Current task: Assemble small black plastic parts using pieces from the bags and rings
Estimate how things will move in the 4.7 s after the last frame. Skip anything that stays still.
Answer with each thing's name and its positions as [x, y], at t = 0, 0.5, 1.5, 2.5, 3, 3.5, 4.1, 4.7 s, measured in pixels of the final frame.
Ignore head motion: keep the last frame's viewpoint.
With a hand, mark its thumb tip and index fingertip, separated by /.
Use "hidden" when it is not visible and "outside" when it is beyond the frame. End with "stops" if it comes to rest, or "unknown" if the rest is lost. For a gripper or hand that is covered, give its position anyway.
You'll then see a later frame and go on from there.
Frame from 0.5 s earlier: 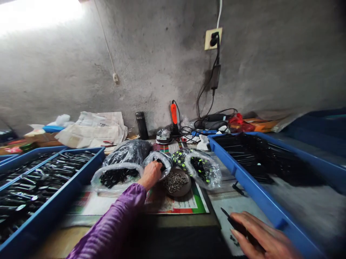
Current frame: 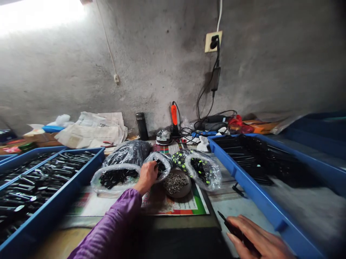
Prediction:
long black plastic handle: hidden [224, 236] outside outside outside outside outside outside
small black plastic lever: [157, 167] [157, 183] [170, 244] [172, 246] [171, 245] [169, 247] outside outside
left hand: [160, 167]/[158, 169] [167, 186]/[166, 182] [185, 257]/[181, 255] [186, 258]/[181, 258] [183, 257]/outside [176, 252]/[175, 256] outside outside

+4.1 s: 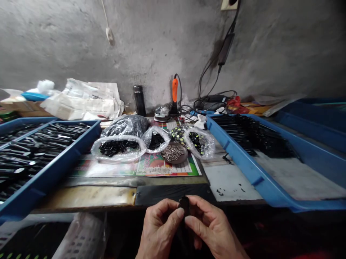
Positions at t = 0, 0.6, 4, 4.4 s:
right hand: [184, 216]/[178, 204] [184, 217]/[176, 203] [144, 146]/[145, 149] [129, 150]/[131, 149]

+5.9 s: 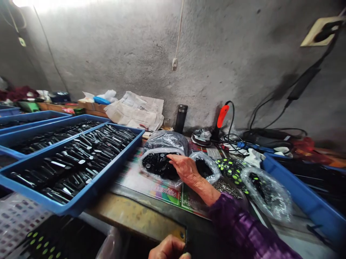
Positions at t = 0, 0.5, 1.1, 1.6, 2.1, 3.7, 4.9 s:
black plastic piece with round end: hidden hidden [238, 256] outside outside outside hidden
right hand: [170, 161]/[165, 157] [175, 170]/[173, 173] [233, 232]/[233, 247] [257, 255]/outside outside outside [285, 225]/[272, 223]

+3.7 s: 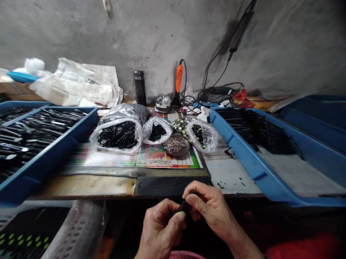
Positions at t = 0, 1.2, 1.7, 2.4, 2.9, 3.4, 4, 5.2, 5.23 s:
long black plastic handle: [182, 212] hidden hidden [169, 189] [169, 190] [173, 194] [172, 193] [175, 195] [175, 195]
black plastic piece with round end: [186, 204] hidden hidden [172, 182] [171, 182] [175, 185] [175, 185] [178, 186] [178, 186]
right hand: [185, 193]/[185, 201] [205, 153]/[200, 154] [180, 157]/[176, 151] [174, 155]/[174, 156] [179, 170]/[179, 175] [180, 191]/[180, 198] [172, 189]/[177, 190] [175, 185]/[173, 188] [176, 184]/[173, 187]

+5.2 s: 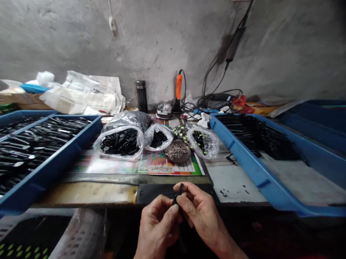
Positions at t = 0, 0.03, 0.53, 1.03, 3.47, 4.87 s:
long black plastic handle: [176, 204] [177, 204] [180, 208] [177, 205] [185, 197] [183, 208]
black plastic piece with round end: [179, 194] [180, 194] [182, 201] [181, 196] [187, 190] [186, 200]
small black cap with green dot: hidden hidden hidden hidden [200, 176] [186, 207]
left hand: [181, 203]/[176, 213] [181, 204]/[177, 214] [184, 208]/[178, 216] [182, 204]/[176, 215] [191, 198]/[184, 200] [187, 211]/[181, 210]
right hand: [176, 193]/[174, 197] [177, 192]/[175, 195] [181, 187]/[181, 203] [175, 199]/[176, 201] [202, 175]/[202, 178] [184, 206]/[191, 205]

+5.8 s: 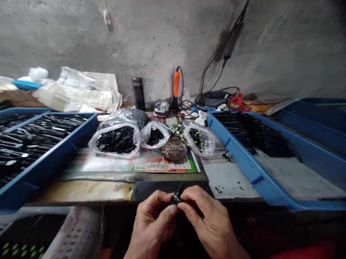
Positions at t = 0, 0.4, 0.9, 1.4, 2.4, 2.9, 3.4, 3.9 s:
long black plastic handle: [176, 202] [173, 204] [172, 201] [171, 199] [162, 193] [162, 194] [164, 192] [163, 195]
black plastic piece with round end: [178, 194] [175, 195] [173, 193] [172, 192] [165, 186] stops
small black cap with green dot: [178, 201] [176, 203] [174, 201] [172, 198] [163, 191] [164, 193] hidden hidden
left hand: [178, 204]/[173, 205] [175, 204]/[172, 205] [173, 204]/[170, 204] [173, 203]/[170, 203] [165, 195]/[165, 196] stops
right hand: [185, 200]/[183, 203] [183, 202]/[179, 202] [176, 204]/[177, 201] [177, 203]/[177, 197] [166, 190]/[169, 197] [173, 180]/[175, 167] [168, 187]/[171, 169] [167, 189]/[172, 182]

